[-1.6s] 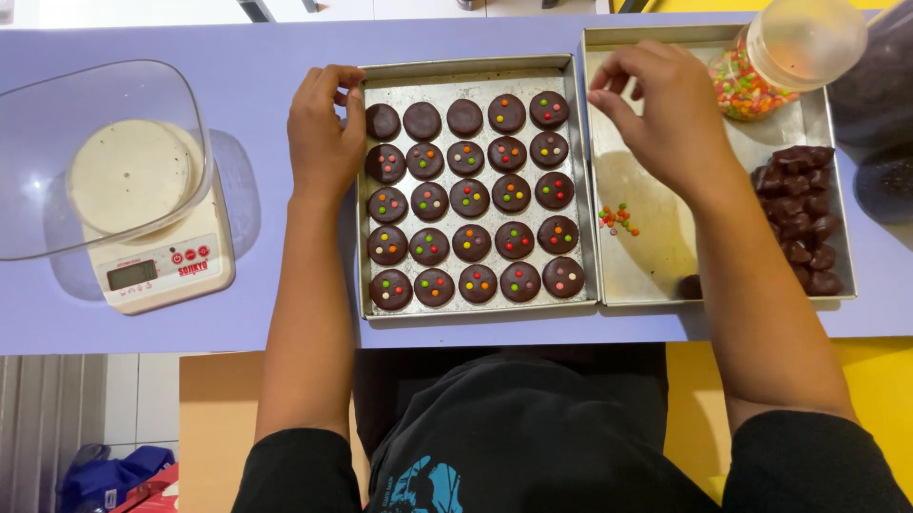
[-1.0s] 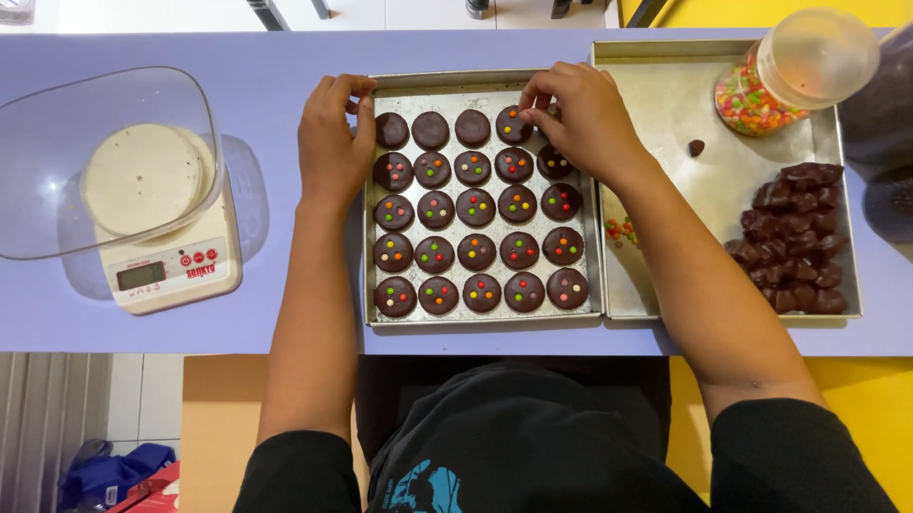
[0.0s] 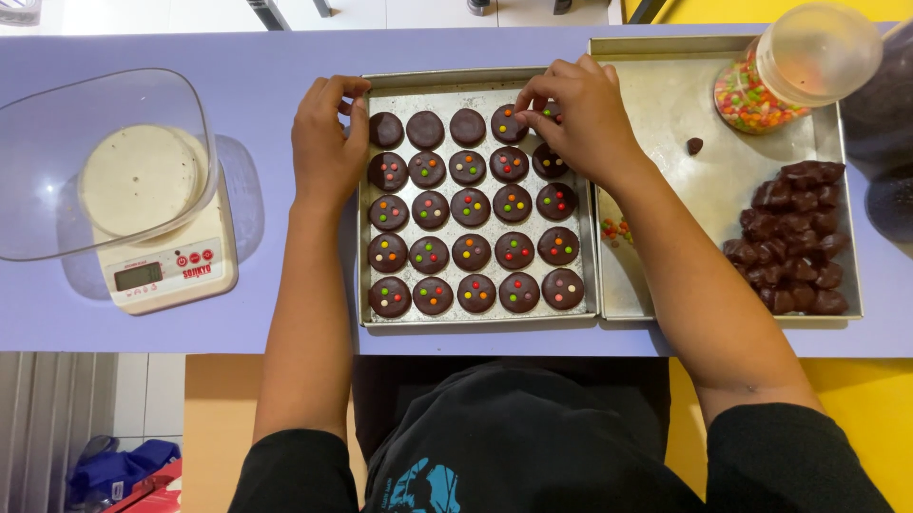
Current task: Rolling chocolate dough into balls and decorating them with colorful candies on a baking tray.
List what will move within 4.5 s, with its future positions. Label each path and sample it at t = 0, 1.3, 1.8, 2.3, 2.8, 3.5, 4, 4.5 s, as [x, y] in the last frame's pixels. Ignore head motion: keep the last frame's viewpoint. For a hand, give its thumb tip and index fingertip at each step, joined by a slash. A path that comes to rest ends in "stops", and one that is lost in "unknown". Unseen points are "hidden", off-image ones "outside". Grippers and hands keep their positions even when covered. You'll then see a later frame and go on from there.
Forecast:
left hand: [358, 106]/[368, 95] [357, 108]/[369, 94] [358, 108]/[370, 95] [359, 108]/[369, 96] [360, 108]/[371, 97] [611, 229]/[617, 217] [605, 240]/[609, 221] [617, 231]/[613, 222]
right hand: [516, 116]/[519, 114] [513, 117]/[518, 116] [524, 121]/[520, 123] [524, 122]/[525, 120] [521, 116]/[525, 115] [652, 209]/[653, 197] [638, 222]/[636, 217] [632, 228]/[640, 222]

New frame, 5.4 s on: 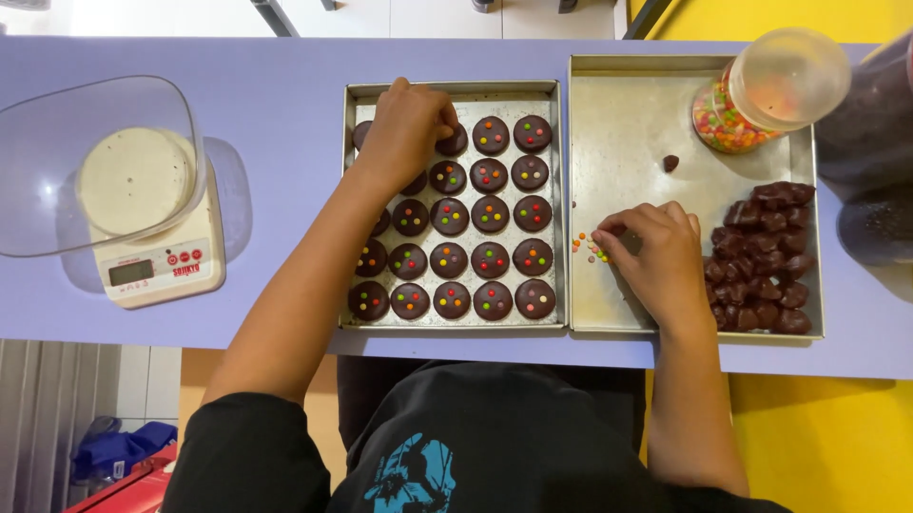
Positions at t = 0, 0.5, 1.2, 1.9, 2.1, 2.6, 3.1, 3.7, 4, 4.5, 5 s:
left hand: [442, 128]/[451, 132] [443, 132]/[448, 128] [539, 165]/[533, 147] [582, 235]/[585, 227] [586, 246]/[590, 229] [596, 236]/[592, 227] [584, 237]/[587, 227] [604, 245]/[603, 231] [599, 219]/[602, 212] [436, 140]/[436, 143] [442, 143]/[439, 144]
right hand: [596, 237]/[601, 235] [593, 238]/[600, 235] [601, 235]/[603, 232] [613, 235]/[612, 225] [615, 235]/[613, 225] [623, 223]/[622, 217] stops

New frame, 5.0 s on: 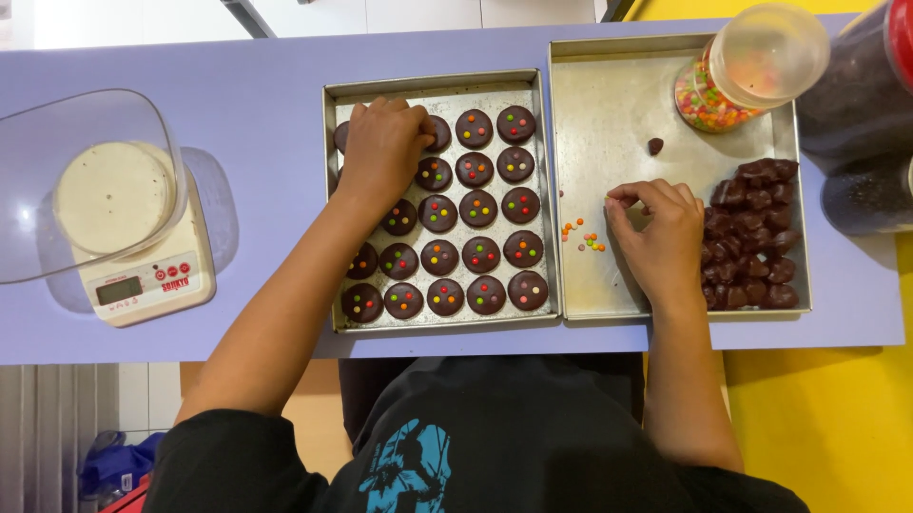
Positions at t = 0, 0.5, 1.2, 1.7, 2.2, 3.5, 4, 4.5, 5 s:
small green candy: hidden hidden [563, 145] [421, 107] [429, 120] [434, 122] [435, 124] [441, 129] [440, 136]
left hand: [424, 138]/[421, 139] [426, 137]/[424, 138] [413, 117]/[408, 117] [383, 111]/[388, 112] [384, 109]/[388, 106] [383, 111]/[386, 110] stops
right hand: [611, 203]/[612, 202] [613, 203]/[611, 199] [563, 150]/[564, 146] [421, 106]/[424, 111] [434, 123]/[437, 118] [438, 124]/[441, 121] [434, 124]/[437, 121] [444, 129]/[445, 123] [445, 134]/[438, 132]

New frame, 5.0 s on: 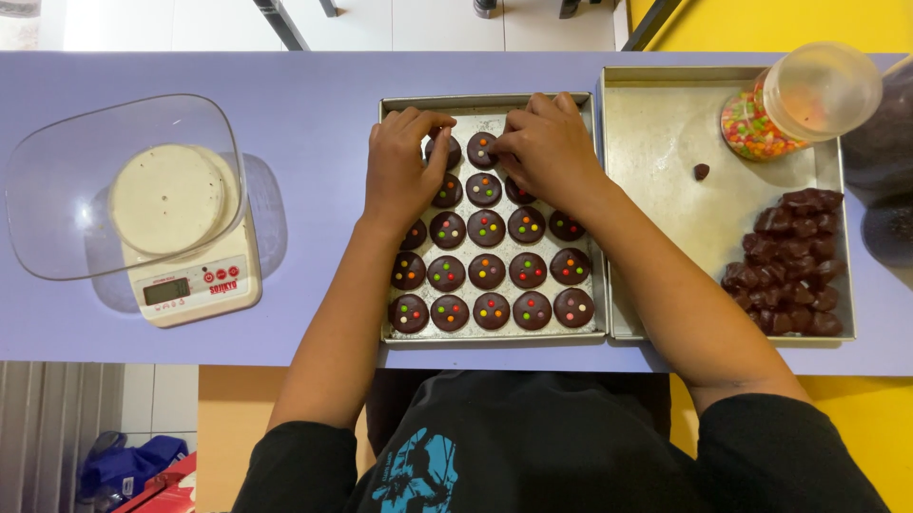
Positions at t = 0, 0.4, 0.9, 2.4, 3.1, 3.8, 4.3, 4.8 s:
small orange candy: hidden hidden hidden hidden hidden hidden [597, 192] [454, 143]
left hand: [445, 133]/[452, 130] [479, 141]/[485, 137] [622, 249]/[625, 237] [619, 214]/[623, 210] [444, 123]/[446, 129] [426, 134]/[422, 146] [416, 145]/[422, 151] [387, 141]/[405, 117]
right hand: [497, 150]/[490, 148] [671, 147]/[672, 125] [644, 267]/[645, 252] [654, 252]/[653, 247] [655, 247]/[657, 245] [657, 246]/[660, 245] [597, 196]/[599, 193] [457, 141]/[454, 142]

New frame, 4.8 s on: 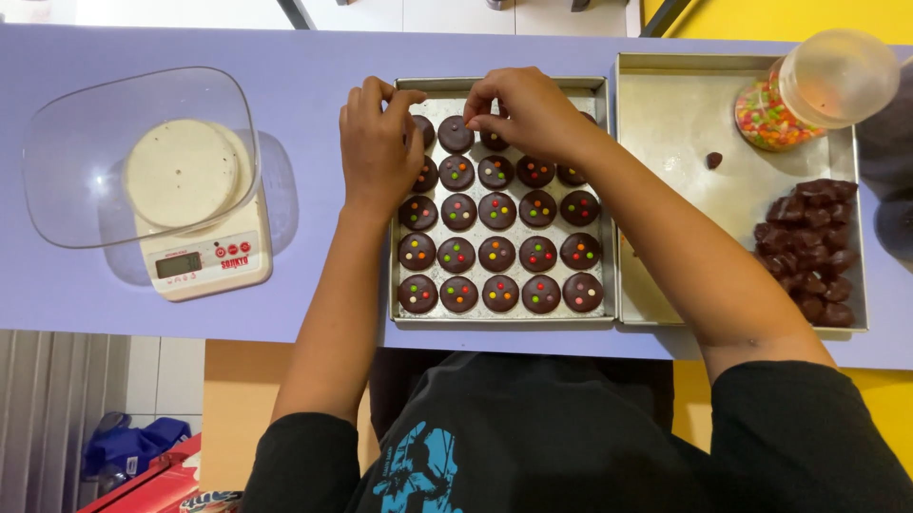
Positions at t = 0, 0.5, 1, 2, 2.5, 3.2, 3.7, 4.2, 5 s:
small red candy: hidden hidden hidden hidden [630, 227] hidden hidden hidden [451, 137]
left hand: [400, 122]/[419, 98] [404, 124]/[421, 101] [406, 125]/[422, 105] [416, 125]/[435, 107] [412, 121]/[427, 111] [404, 123]/[418, 103] [404, 122]/[418, 104] [404, 124]/[418, 105] [643, 244]/[639, 222]
right hand: [470, 124]/[467, 125] [472, 129]/[468, 136] [470, 127]/[462, 129] [620, 246]/[624, 235] [634, 230]/[635, 224] [457, 119]/[474, 128] [465, 113]/[466, 137] [472, 127]/[465, 139] [663, 254]/[669, 247]

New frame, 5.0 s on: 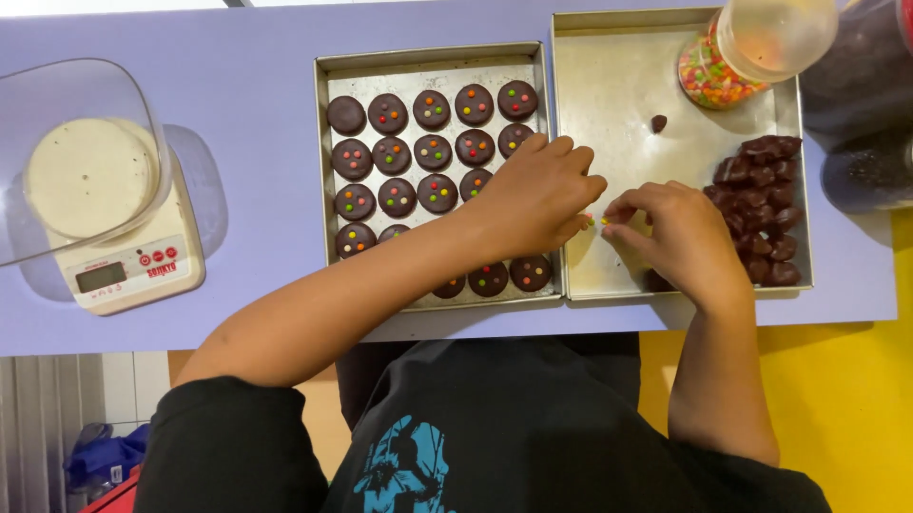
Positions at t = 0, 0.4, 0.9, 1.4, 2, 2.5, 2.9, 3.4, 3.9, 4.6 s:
small yellow candy: [605, 221] [608, 222] hidden hidden hidden hidden hidden hidden [345, 107] [345, 107]
left hand: [585, 220]/[580, 199] [573, 201]/[578, 186] [599, 217]/[601, 208] [602, 210]/[606, 213] [444, 91]/[440, 93] [329, 96]/[323, 106] [324, 102]/[319, 113] [317, 115]/[329, 125] [547, 182]/[559, 171] [576, 207]/[583, 190]
right hand: [605, 230]/[612, 222] [614, 230]/[617, 223] [630, 229]/[631, 217] [634, 233]/[636, 218] [619, 226]/[624, 226] [617, 228]/[622, 228] [619, 227]/[622, 229] [620, 227]/[623, 227] [619, 225]/[624, 223] [627, 217]/[633, 211]

